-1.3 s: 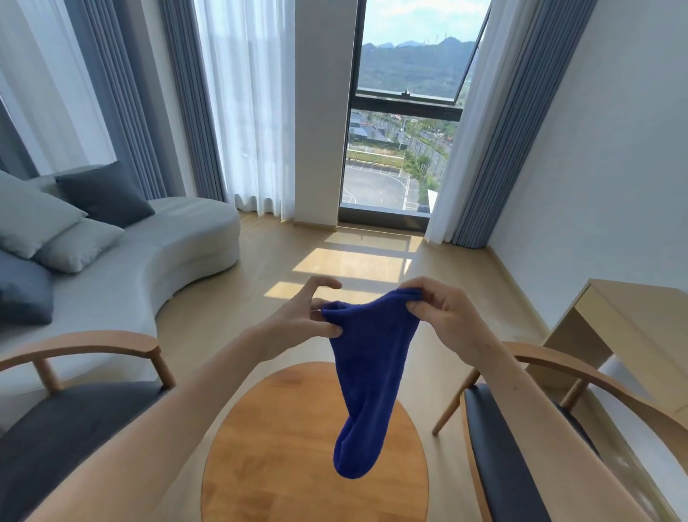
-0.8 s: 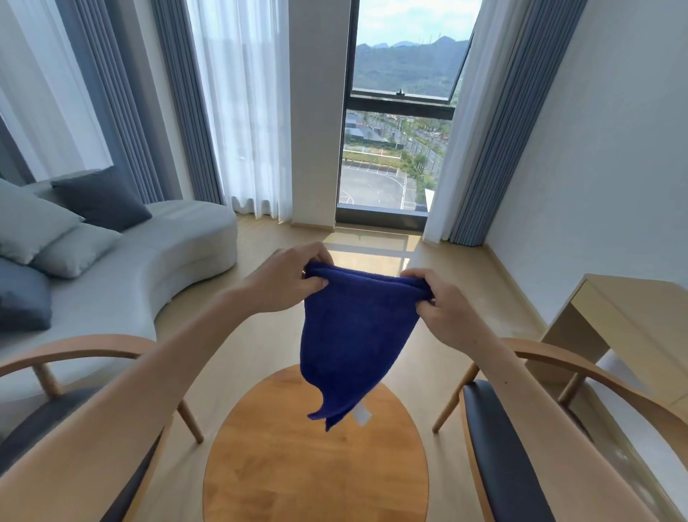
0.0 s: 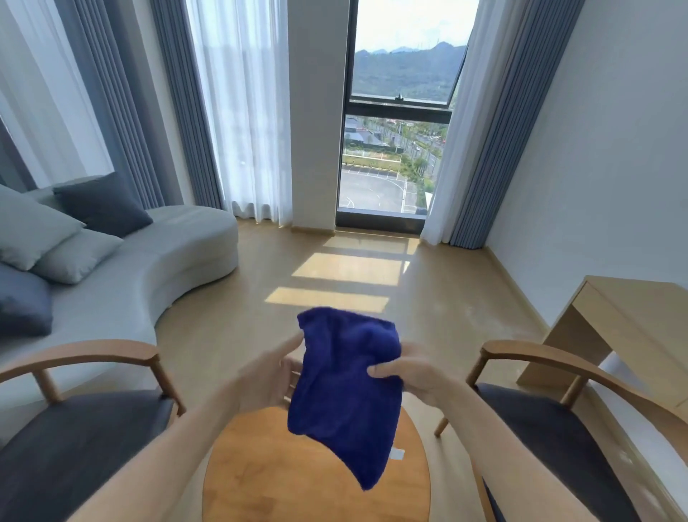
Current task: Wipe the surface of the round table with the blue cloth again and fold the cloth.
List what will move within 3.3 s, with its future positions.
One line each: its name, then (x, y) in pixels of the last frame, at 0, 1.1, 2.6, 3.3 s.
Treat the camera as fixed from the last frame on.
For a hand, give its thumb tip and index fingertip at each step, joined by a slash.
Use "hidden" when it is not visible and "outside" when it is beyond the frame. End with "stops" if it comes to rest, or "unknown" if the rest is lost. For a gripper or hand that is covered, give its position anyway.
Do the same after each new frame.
blue cloth: (346, 387) (344, 374) (342, 375) (319, 521)
left hand: (308, 329)/(326, 374) (300, 326)/(307, 318) (304, 331)/(308, 333) (285, 481)/(287, 483)
right hand: (364, 372)/(360, 356) (391, 328)/(386, 316) (383, 335)/(376, 335) (351, 503)/(343, 476)

